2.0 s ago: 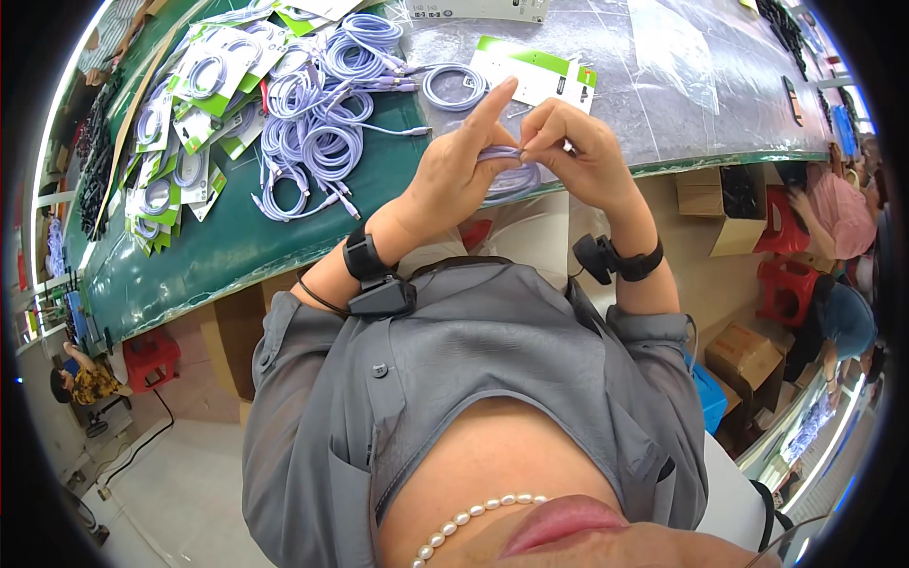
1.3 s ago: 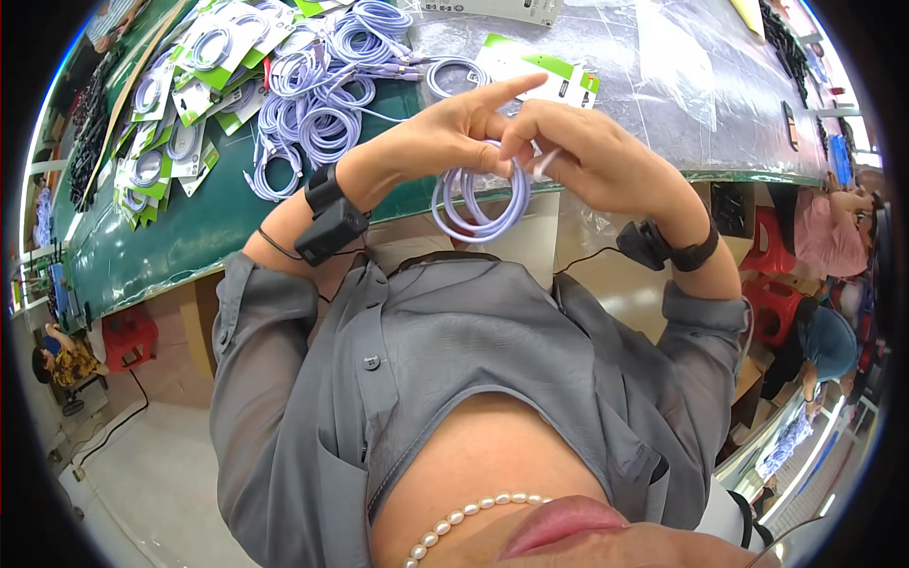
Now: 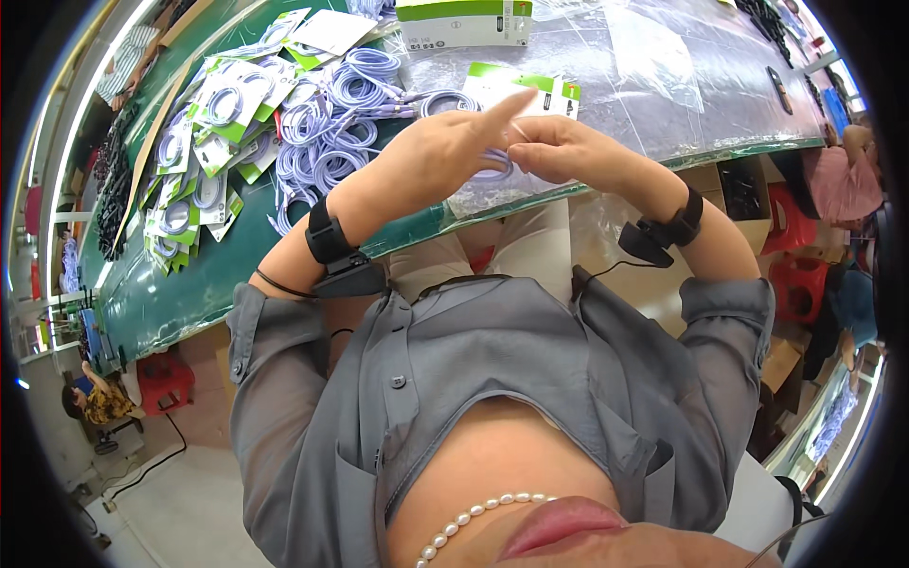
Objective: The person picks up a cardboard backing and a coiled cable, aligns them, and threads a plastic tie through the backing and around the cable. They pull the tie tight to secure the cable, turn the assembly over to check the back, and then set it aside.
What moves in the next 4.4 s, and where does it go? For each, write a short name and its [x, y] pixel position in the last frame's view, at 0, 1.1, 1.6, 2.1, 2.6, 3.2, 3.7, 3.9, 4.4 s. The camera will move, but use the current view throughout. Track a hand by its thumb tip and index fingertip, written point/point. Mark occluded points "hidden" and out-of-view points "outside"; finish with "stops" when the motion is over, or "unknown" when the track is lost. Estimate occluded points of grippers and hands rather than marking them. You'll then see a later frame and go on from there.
coiled lavender cable: [487, 160] [496, 111] [493, 119] [497, 126] [514, 130] [527, 152] [531, 151] [548, 135] [578, 129]
white plastic tie: [517, 131] [482, 156] [504, 186] [561, 147] [574, 139] [584, 142] [583, 134] hidden hidden
left hand: [499, 159]/[523, 98] [472, 112]/[497, 119] [444, 102]/[470, 122] [449, 111]/[475, 131] [475, 120]/[501, 129] [508, 136]/[512, 141] [517, 134]/[521, 149] [501, 89]/[507, 84] [503, 109]/[518, 48]
right hand: [512, 149]/[522, 166] [506, 154]/[500, 140] [507, 167]/[507, 154] [524, 150]/[534, 136] [523, 151]/[528, 132] [550, 157]/[540, 156] [548, 148]/[541, 146] [566, 144]/[558, 143] [592, 144]/[584, 140]

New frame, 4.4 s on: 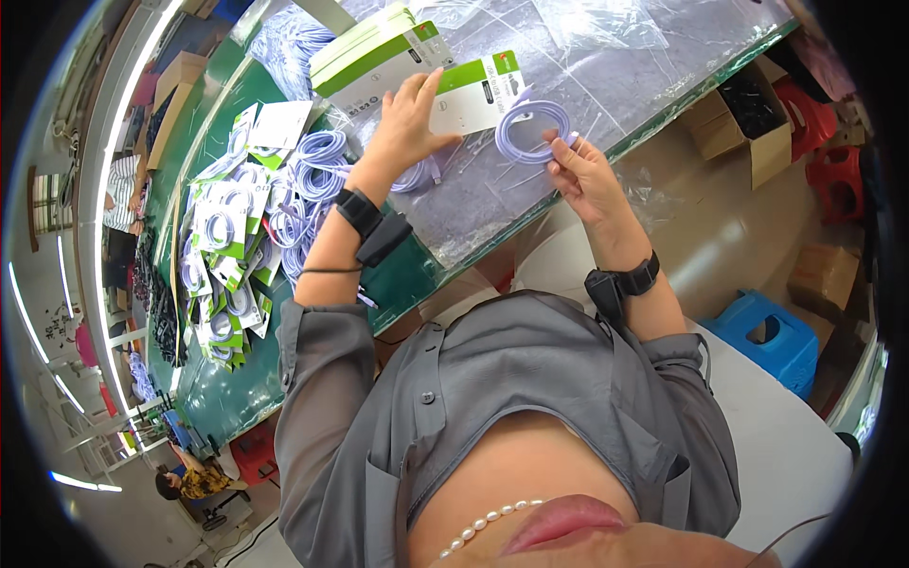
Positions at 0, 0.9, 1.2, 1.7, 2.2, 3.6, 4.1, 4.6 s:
coiled lavender cable: [533, 132] [486, 141] [466, 141] [461, 155] [454, 147] [377, 117] stops
green and white cardboard backing: [464, 97] [459, 150] [451, 147] [461, 159] [460, 152] [402, 107] stops
white plastic tie: hidden hidden [562, 100] [497, 187] [498, 156] [432, 166] stops
left hand: [457, 138]/[441, 72] [475, 173]/[489, 183] [455, 162]/[473, 170] [471, 185]/[487, 180] [457, 163]/[475, 150] [383, 146]/[396, 149] stops
right hand: [552, 143]/[544, 140] [505, 161]/[495, 156] [545, 158]/[559, 123] [507, 181]/[488, 169] [508, 182]/[500, 162] [471, 166]/[472, 163] [469, 162]/[463, 156] [469, 163]/[463, 157]

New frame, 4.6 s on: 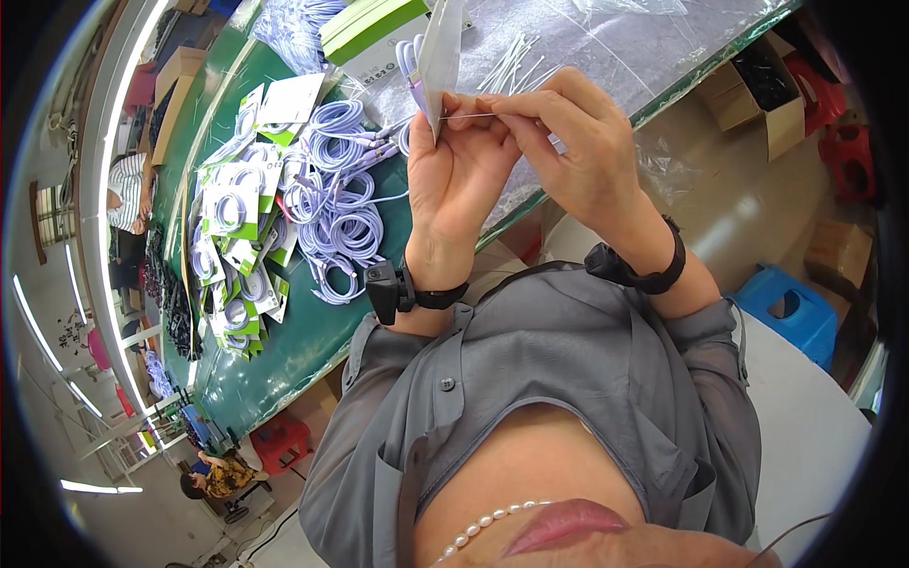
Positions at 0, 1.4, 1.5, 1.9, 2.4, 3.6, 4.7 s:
coiled lavender cable: [411, 68] [519, 75] [526, 77] [640, 157] hidden hidden [536, 85]
green and white cardboard backing: [439, 60] [505, 81] [509, 76] [593, 133] [637, 178] [613, 174] [517, 81]
white plastic tie: [469, 115] [529, 108] hidden hidden hidden hidden [543, 115]
left hand: [413, 106]/[432, 102] [523, 110]/[503, 90] [521, 113]/[505, 97] [554, 159]/[548, 113] [565, 172]/[583, 148] [562, 172]/[574, 141] [524, 119]/[501, 90]
right hand: [512, 113]/[506, 105] [559, 132]/[560, 126] [555, 136]/[557, 132] [557, 161]/[552, 129] [561, 188]/[566, 143] [579, 198]/[575, 177] [569, 126]/[571, 114]

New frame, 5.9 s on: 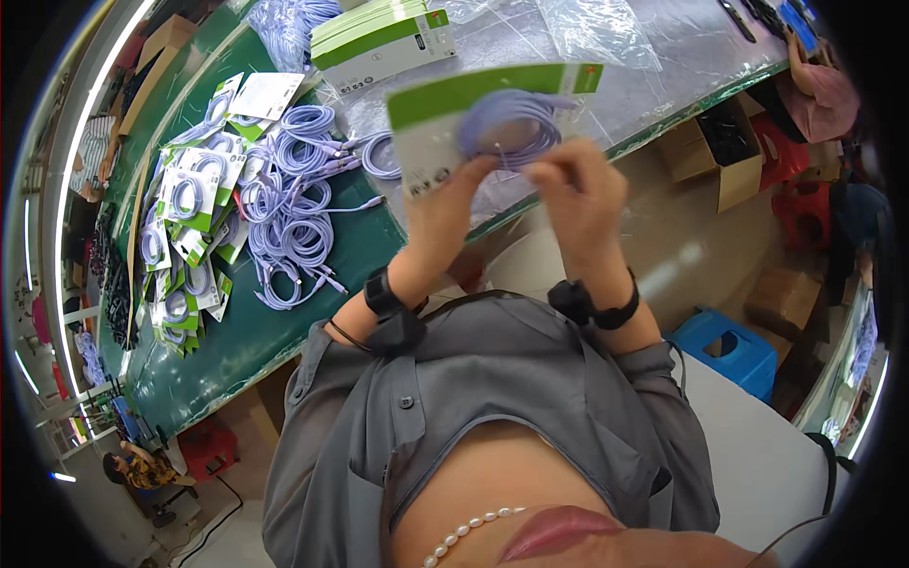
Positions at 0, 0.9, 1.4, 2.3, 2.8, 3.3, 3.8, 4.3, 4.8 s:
coiled lavender cable: [508, 128] [476, 116] [464, 130] [290, 201] [287, 221] [329, 159] [439, 150] [391, 128] [397, 139]
green and white cardboard backing: [493, 128] [480, 120] [458, 130] [293, 206] [282, 227] [334, 156] [424, 139] [375, 137] [369, 149]
left hand: [489, 180]/[486, 157] [462, 144]/[472, 130] [469, 165]/[463, 140] [304, 231]/[300, 196] [295, 244]/[279, 216] [362, 208]/[361, 192] [374, 161]/[386, 142] [358, 157]/[356, 132] [376, 174]/[381, 153]
right hand: [552, 154]/[554, 151] [568, 154]/[579, 134] [503, 166]/[496, 152] [423, 122]/[421, 111] [366, 191]/[360, 179] [382, 117]/[373, 132] [440, 69]/[439, 81] [407, 172]/[393, 144] [424, 176]/[399, 162]

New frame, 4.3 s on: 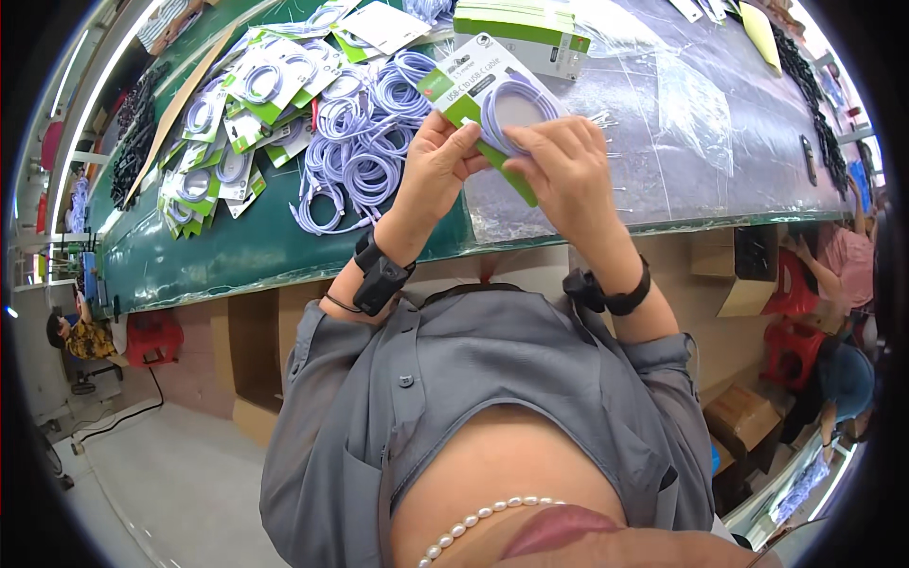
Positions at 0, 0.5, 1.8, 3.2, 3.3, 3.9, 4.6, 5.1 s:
coiled lavender cable: [518, 116] [516, 128] [511, 110] [543, 103] [544, 102] [564, 122] [545, 113] [543, 124]
green and white cardboard backing: [500, 116] [486, 124] [520, 117] [563, 99] [564, 98] [587, 131] [542, 119] [527, 122]
white plastic tie: hidden hidden hidden hidden hidden [578, 100] [548, 85] [550, 94]
white plastic tie: hidden hidden [581, 207] [556, 155] [556, 155] [529, 149] [531, 167] [525, 173]
left hand: [474, 126]/[478, 103] [482, 148]/[492, 132] [482, 127]/[488, 119] [530, 136]/[538, 142] [529, 138]/[537, 142] [527, 138]/[556, 147] [518, 141]/[532, 132] [510, 153]/[522, 137]
right hand: [517, 160]/[520, 131] [524, 172]/[512, 148] [594, 210]/[598, 206] [585, 170]/[589, 169] [583, 170]/[588, 170] [579, 173]/[584, 163] [595, 163]/[600, 162] [561, 175]/[548, 153]

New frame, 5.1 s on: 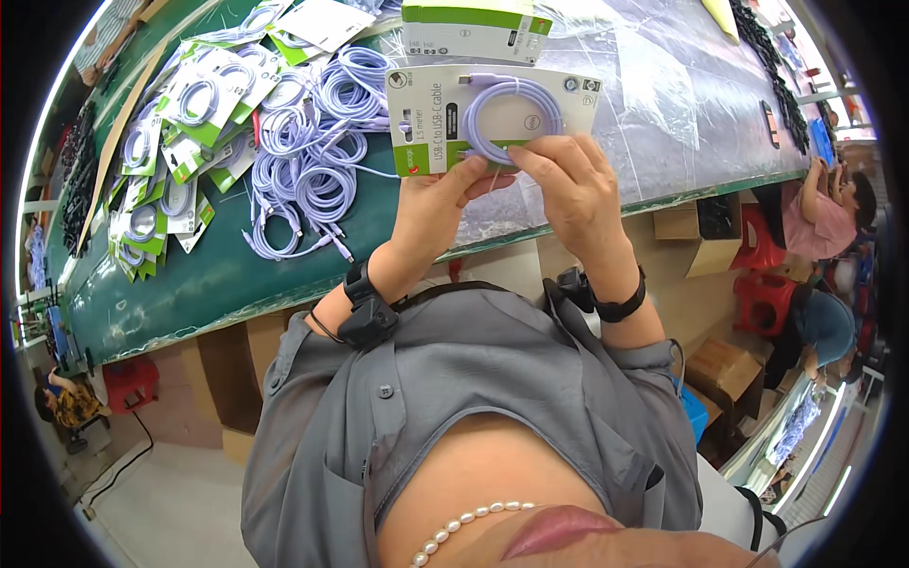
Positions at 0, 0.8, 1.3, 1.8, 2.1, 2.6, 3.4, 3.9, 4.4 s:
coiled lavender cable: [511, 121] hidden hidden hidden [538, 130] [526, 132] hidden hidden hidden
green and white cardboard backing: [493, 119] [534, 172] [567, 202] [560, 210] [501, 125] [492, 126] [543, 199] [553, 203] [548, 205]
white plastic tie: [517, 87] [569, 110] [614, 135] [602, 144] [512, 48] [497, 51] [552, 99] [577, 133] [567, 132]
left hand: [476, 155]/[487, 135] [507, 184]/[510, 146] [517, 195]/[536, 161] [518, 198]/[532, 165] [487, 159]/[480, 127] [473, 154]/[467, 119] [508, 198]/[510, 157] [508, 198]/[519, 168] [511, 208]/[515, 166]
right hand: [534, 174]/[520, 153] [521, 171]/[518, 150] [513, 197]/[523, 168] [520, 192]/[528, 163] [555, 164]/[570, 150] [542, 161]/[546, 153] [550, 186]/[548, 161] [535, 185]/[554, 151] [541, 195]/[546, 161]

